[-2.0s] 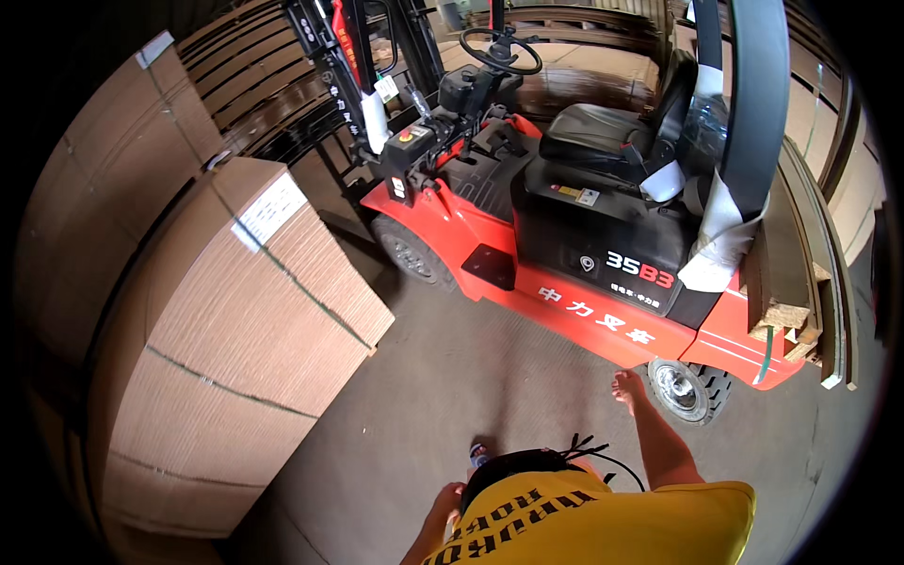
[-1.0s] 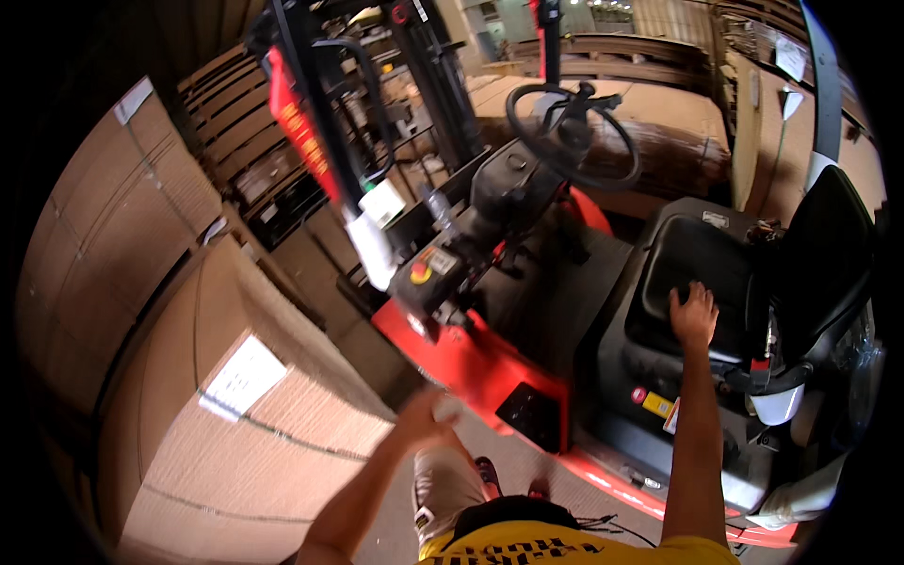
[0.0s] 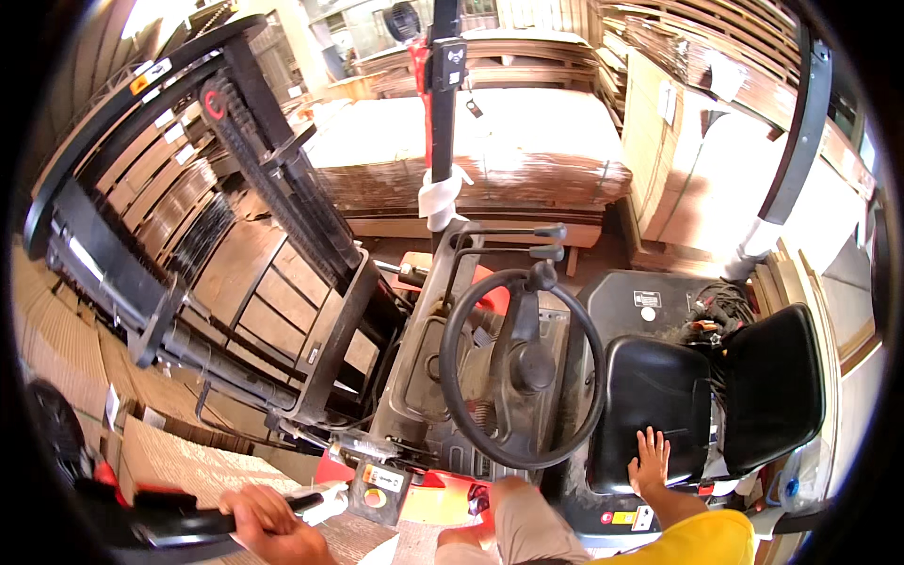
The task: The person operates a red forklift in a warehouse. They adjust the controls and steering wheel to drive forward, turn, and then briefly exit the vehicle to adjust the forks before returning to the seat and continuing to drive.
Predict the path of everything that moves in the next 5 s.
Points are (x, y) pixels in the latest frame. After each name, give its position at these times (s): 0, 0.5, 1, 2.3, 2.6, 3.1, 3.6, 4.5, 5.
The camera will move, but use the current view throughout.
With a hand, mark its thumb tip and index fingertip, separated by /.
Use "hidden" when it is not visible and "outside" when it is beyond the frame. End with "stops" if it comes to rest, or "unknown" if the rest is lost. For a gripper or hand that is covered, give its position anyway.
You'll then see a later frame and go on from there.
small black key fob on a string: (473, 107) (473, 107) (473, 107) (473, 107) (473, 107) (473, 107) (473, 107) (483, 107) (469, 75)
left hand: (225, 499)/(258, 522) (260, 523)/(294, 535) (178, 471)/(198, 483) (200, 503)/(210, 507) (196, 499)/(208, 502) (199, 501)/(211, 504) (200, 486)/(212, 490) (202, 483)/(215, 487) (206, 483)/(204, 477)
right hand: (634, 463)/(643, 432) (676, 392)/(662, 381) (588, 295)/(583, 295) (491, 368)/(486, 361) (486, 364)/(482, 357) (474, 356)/(471, 349) (453, 258)/(447, 255) (475, 109)/(478, 110) (456, 72)/(451, 69)

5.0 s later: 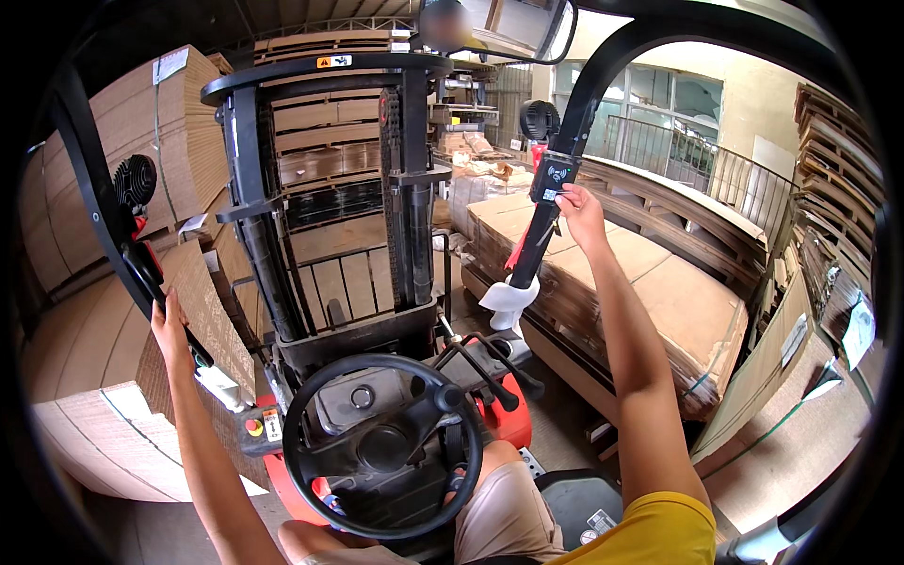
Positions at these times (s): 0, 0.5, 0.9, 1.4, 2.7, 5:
small black key fob on a string: (562, 199) (567, 171) (563, 169) (559, 203) (564, 217) (542, 226)
left hand: (171, 290)/(175, 289) (172, 290)/(176, 292) (172, 289)/(176, 290) (172, 289)/(176, 294) (175, 286)/(178, 297) (159, 293)/(157, 302)
right hand: (561, 193)/(560, 188) (572, 171)/(571, 166) (567, 168)/(566, 166) (560, 194)/(560, 193) (571, 202)/(574, 200) (490, 426)/(490, 412)

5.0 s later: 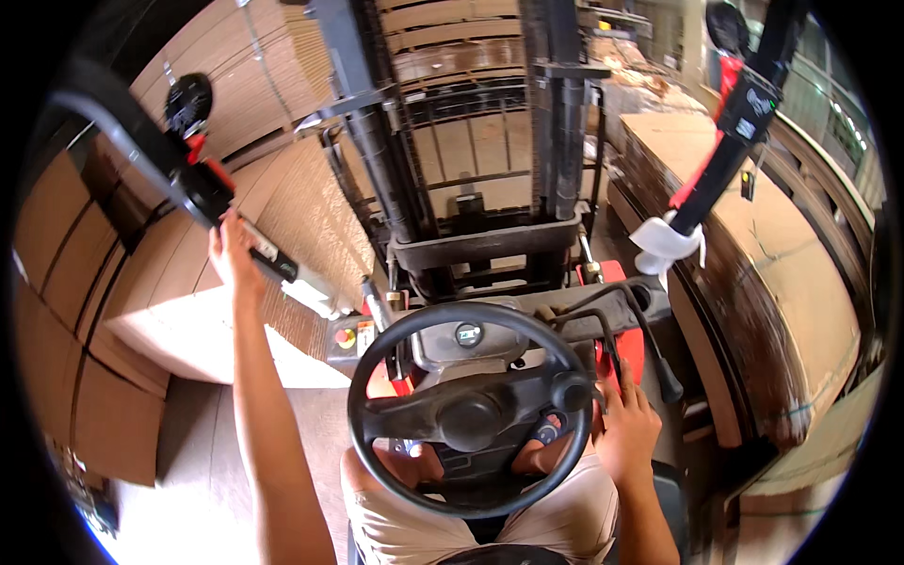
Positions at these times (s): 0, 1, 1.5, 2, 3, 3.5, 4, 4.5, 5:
black steering wheel: (469, 412) (496, 398) (495, 402) (494, 405) hidden hidden (500, 382) (426, 372) (497, 342)
left hand: (235, 208)/(233, 218) (379, 336)/(381, 323) (409, 374)/(409, 358) (407, 375)/(404, 361) (402, 375)/(396, 356) (417, 374)/(407, 353) (400, 368)/(402, 365) (398, 365)/(405, 354) (420, 337)/(421, 320)
right hand: (602, 404)/(609, 388) (548, 296)/(550, 274) unknown

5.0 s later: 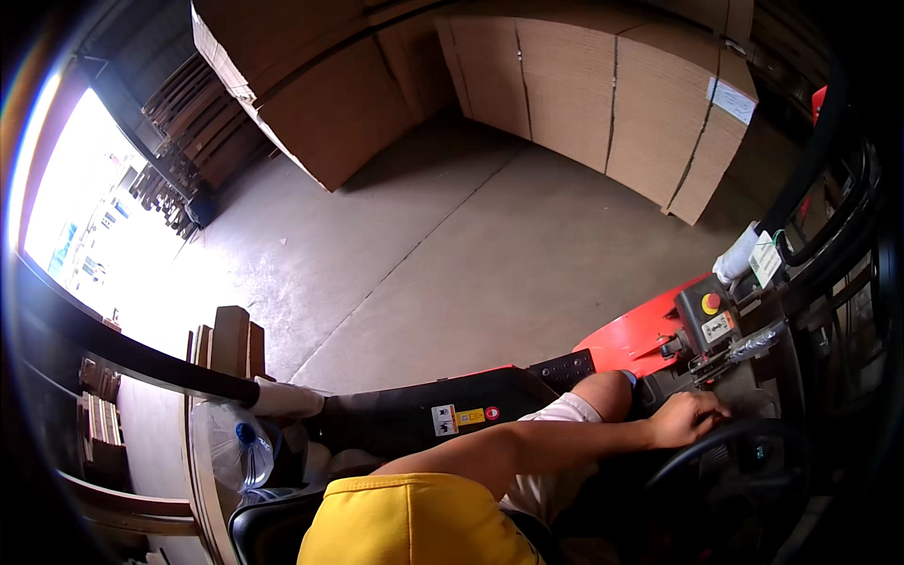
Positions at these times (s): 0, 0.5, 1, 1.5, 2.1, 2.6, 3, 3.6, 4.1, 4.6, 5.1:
black steering wheel: (734, 506) (734, 492) (753, 490) (769, 488) (762, 490) (761, 498) (777, 484) (797, 462) (806, 449) (799, 450) (762, 461)
left hand: (706, 419)/(722, 412) (712, 412)/(728, 402) (712, 420)/(724, 408) (709, 423)/(728, 401) (712, 421)/(723, 397) (718, 425)/(730, 403) (719, 427)/(730, 404) (729, 418)/(734, 364) (730, 420)/(733, 359) (747, 403)/(751, 345) (722, 439)/(729, 410)
right hand: outside (825, 443)/(831, 426) unknown

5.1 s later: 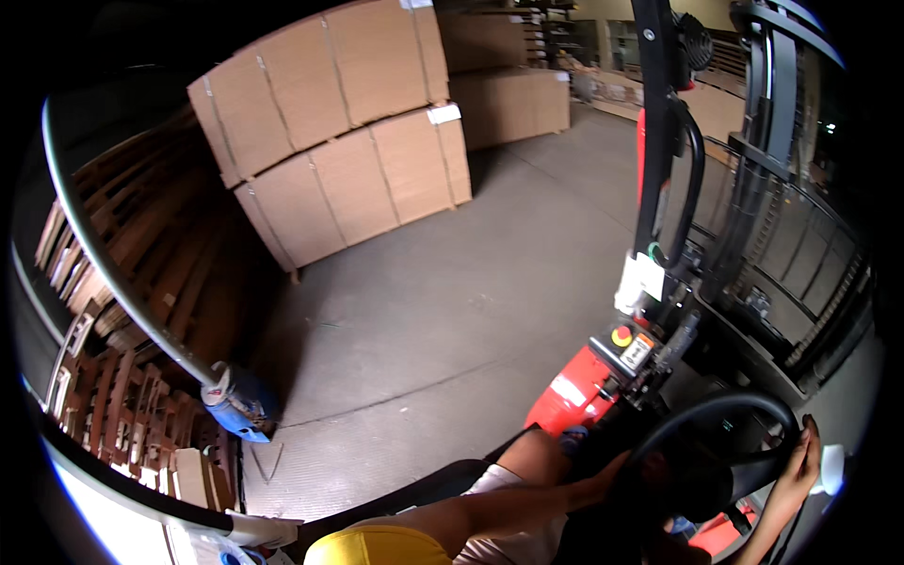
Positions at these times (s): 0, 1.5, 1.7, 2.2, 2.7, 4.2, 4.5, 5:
black steering wheel: (702, 480) (704, 450) (708, 414) (713, 423) (714, 417) (713, 379) (707, 338) (687, 311)
left hand: (661, 469)/(664, 439) (658, 434)/(656, 411) (654, 406)/(652, 379) (650, 404)/(657, 398) (657, 390)/(662, 398) (654, 367)/(658, 359) (663, 348)/(665, 357) (669, 313)/(664, 324)
right hand: (807, 437)/(808, 425) (612, 507)/(616, 490) (622, 379)/(618, 357) (794, 390)/(798, 381) (698, 494)/(706, 483) (727, 282)/(736, 265) (724, 392)/(732, 376) (609, 292)/(617, 279)

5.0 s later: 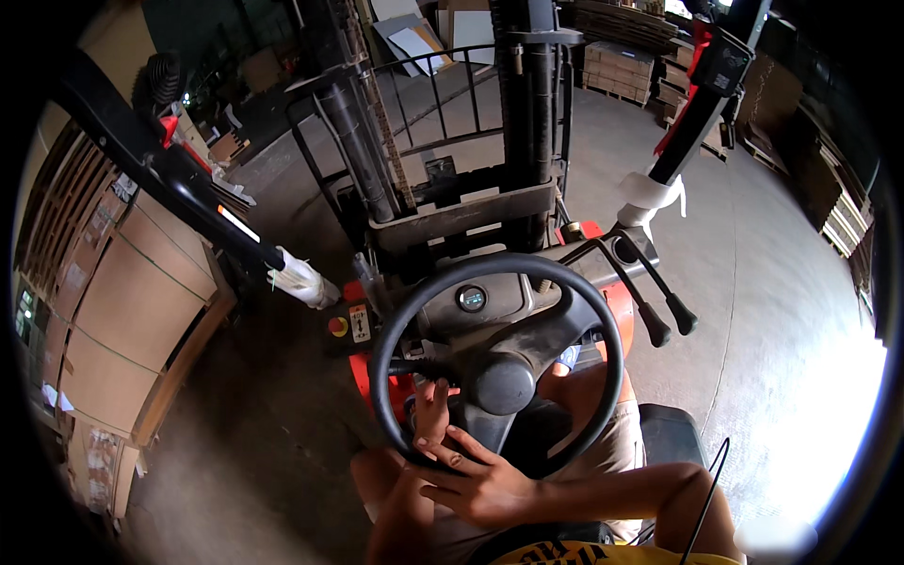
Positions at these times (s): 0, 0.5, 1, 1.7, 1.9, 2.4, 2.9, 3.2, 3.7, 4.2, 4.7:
black steering wheel: (497, 373) (479, 369) (471, 369) (451, 364) (430, 366) (403, 346) (373, 334) (395, 345) (388, 339) (350, 328) (389, 340)
left hand: (438, 377)/(442, 381) (429, 373)/(443, 377) (423, 374)/(440, 377) (421, 373)/(436, 373) (417, 375)/(430, 373) (404, 357)/(416, 356) (393, 357)/(409, 360) (396, 361)/(405, 359) (385, 355)/(397, 352) (381, 355)/(394, 351) (397, 371)/(401, 358)
right hand: (451, 500)/(425, 482) (432, 489)/(407, 475) (436, 488)/(414, 476) (528, 426)/(513, 415) (509, 292)/(490, 279) (370, 455)/(352, 452) (320, 284)/(303, 261) (427, 448)/(413, 439) (308, 429)/(298, 422) (359, 244)/(337, 225) (277, 329)/(269, 318)

